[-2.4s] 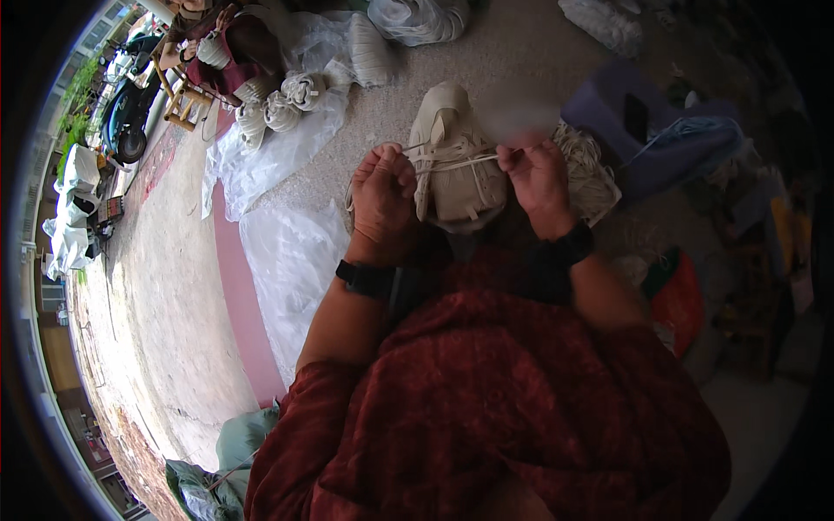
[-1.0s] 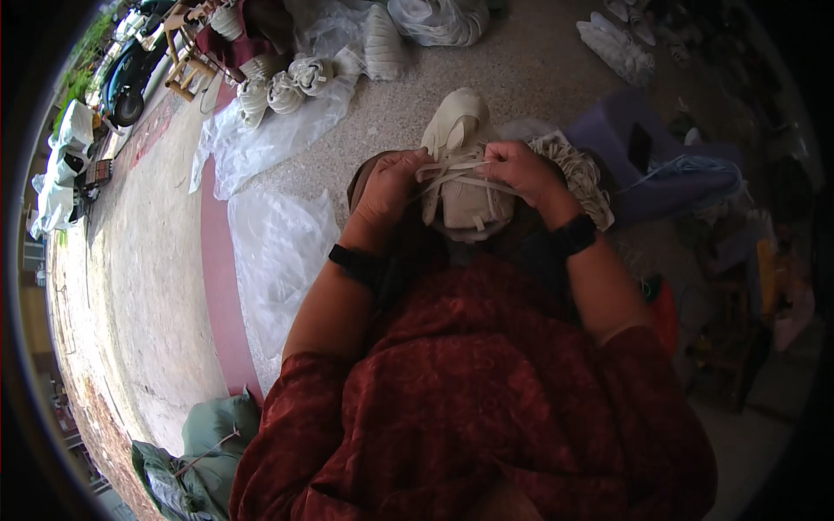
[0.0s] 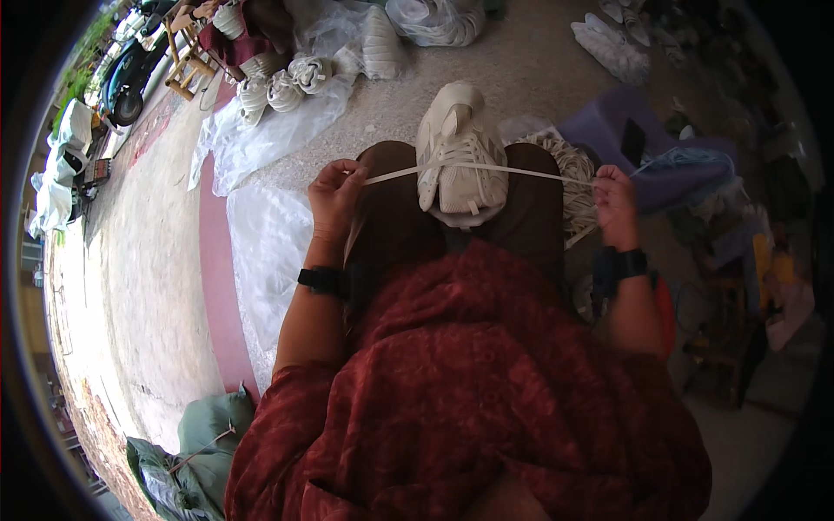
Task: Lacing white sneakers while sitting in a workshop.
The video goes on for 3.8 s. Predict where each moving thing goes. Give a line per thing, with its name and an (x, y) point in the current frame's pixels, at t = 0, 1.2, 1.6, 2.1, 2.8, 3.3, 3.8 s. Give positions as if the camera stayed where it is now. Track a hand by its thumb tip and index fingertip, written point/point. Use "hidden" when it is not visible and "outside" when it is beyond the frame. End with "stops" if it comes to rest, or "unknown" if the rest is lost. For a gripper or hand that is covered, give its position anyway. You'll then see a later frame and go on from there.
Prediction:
left hand: (361, 167)/(360, 168) (251, 257)/(251, 260) (419, 165)/(413, 168) (423, 169)/(420, 169) (421, 168)/(416, 171) (418, 169)/(415, 170) (462, 174)/(459, 174)
right hand: (595, 176)/(600, 170) (673, 221)/(672, 224) (485, 164)/(484, 165) (486, 158)/(487, 156) (490, 155)/(488, 152) (487, 150)/(489, 149) (483, 175)/(481, 166)

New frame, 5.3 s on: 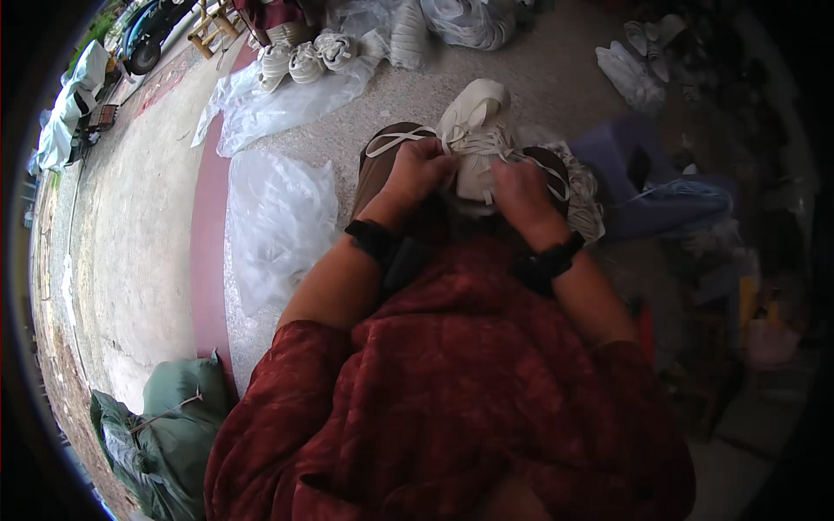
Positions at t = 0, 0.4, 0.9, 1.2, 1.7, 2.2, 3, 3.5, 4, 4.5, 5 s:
left hand: (457, 160)/(454, 163) (457, 162)/(457, 161) (457, 162)/(456, 164) (458, 160)/(457, 162) (456, 160)/(456, 161) (454, 159)/(455, 161) (476, 167)/(475, 162) (412, 149)/(405, 146) (441, 145)/(442, 151) (455, 153)/(446, 154) (455, 163)/(452, 159)
right hand: (498, 175)/(499, 177) (500, 172)/(503, 176) (505, 171)/(505, 171) (502, 172)/(502, 171) (500, 172)/(498, 168) (494, 162)/(490, 157) (492, 163)/(490, 154) (476, 169)/(474, 155) (464, 162)/(471, 149) (471, 161)/(472, 146) (467, 159)/(469, 155)

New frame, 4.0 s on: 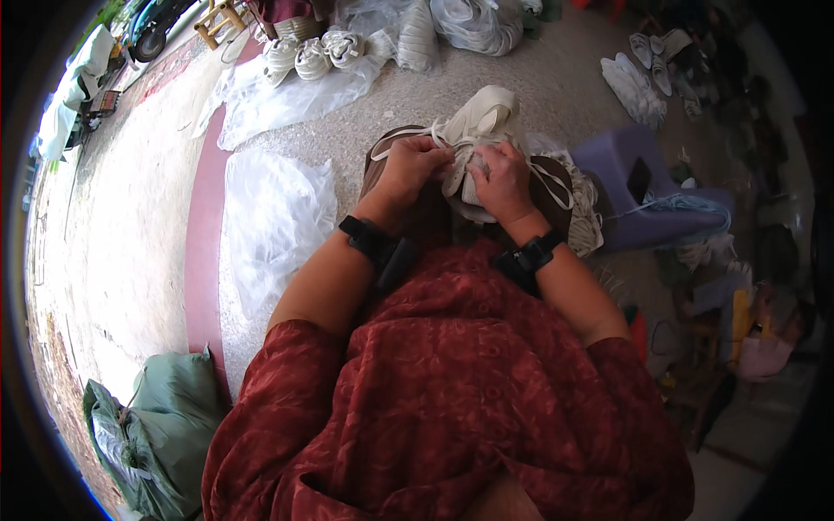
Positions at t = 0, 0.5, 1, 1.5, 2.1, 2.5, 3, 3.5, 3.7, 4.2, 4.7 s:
flat white shoelace: (469, 145) (471, 144) (471, 144) (471, 144) (491, 156) (474, 153) (491, 154) (499, 147) (500, 145) (480, 140) (489, 147)
left hand: (450, 148)/(450, 154) (462, 157)/(453, 158) (462, 168)/(459, 163) (455, 163)/(455, 160) (484, 187)/(491, 175) (464, 183)/(465, 179) (469, 174)/(462, 173) (470, 163)/(472, 163) (471, 164)/(476, 165) (483, 160)/(471, 160) (480, 159)/(478, 153)
right hand: (472, 167)/(479, 155) (479, 166)/(480, 151) (474, 164)/(477, 160) (466, 172)/(471, 167) (511, 204)/(510, 206) (484, 165)/(487, 162) (493, 143)/(492, 145) (503, 126)/(500, 130) (507, 123)/(505, 126) (479, 125)/(477, 122) (509, 175)/(509, 168)

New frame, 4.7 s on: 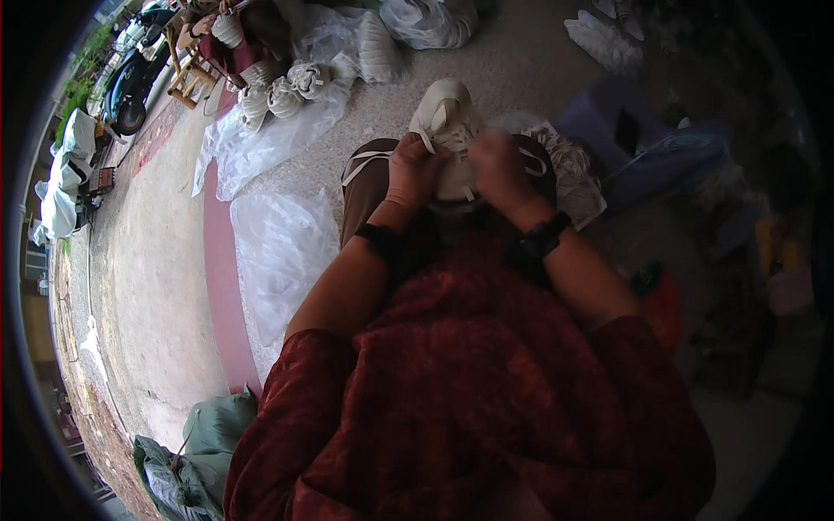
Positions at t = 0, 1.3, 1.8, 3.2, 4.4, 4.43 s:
left hand: (446, 155)/(443, 150) (432, 140)/(440, 151) (249, 232)/(242, 227) (427, 155)/(427, 164) (431, 157)/(425, 167) (435, 161)/(425, 168)
right hand: (478, 163)/(475, 157) (477, 152)/(474, 158) (632, 187)/(633, 186) (477, 147)/(479, 150) (491, 147)/(499, 148) (495, 147)/(502, 147)

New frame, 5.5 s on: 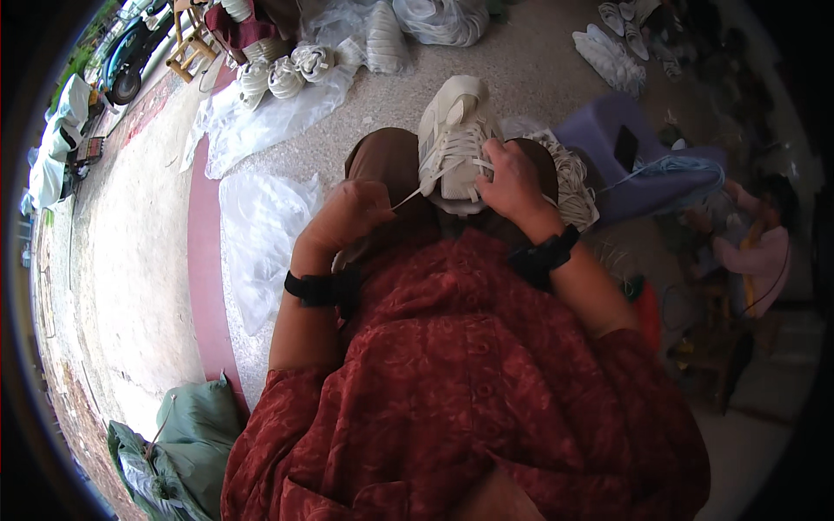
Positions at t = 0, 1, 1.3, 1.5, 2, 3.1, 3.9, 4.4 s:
left hand: (388, 214)/(381, 210) (447, 153)/(441, 152) (450, 155)/(442, 154) (453, 157)/(449, 154) (425, 169)/(426, 165) (235, 254)/(237, 254) (431, 174)/(430, 175) (424, 156)/(422, 157)
right hand: (482, 174)/(490, 152) (478, 167)/(487, 162) (483, 157)/(485, 153) (489, 160)/(488, 156) (488, 177)/(474, 171) (665, 221)/(666, 220) (485, 174)/(491, 180) (481, 155)/(492, 159)

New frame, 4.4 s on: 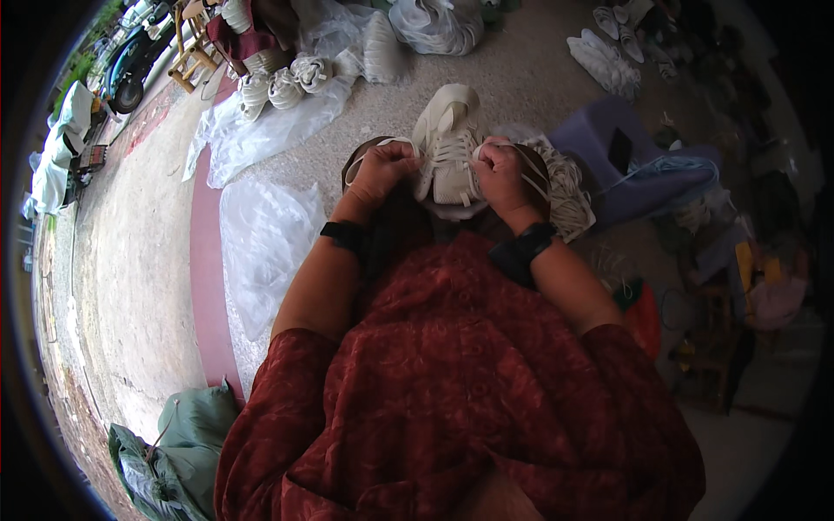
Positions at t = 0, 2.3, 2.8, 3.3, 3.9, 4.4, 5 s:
left hand: (417, 161)/(416, 163) (423, 163)/(420, 164) (427, 164)/(423, 169) (425, 175)/(418, 174) (446, 167)/(437, 166) (361, 192)/(355, 190) (293, 211)/(299, 201)
right hand: (473, 160)/(484, 163) (442, 170)/(444, 169) (449, 168)/(440, 165) (443, 170)/(440, 166) (503, 207)/(506, 219) (602, 187)/(604, 197) (585, 225)/(589, 222)

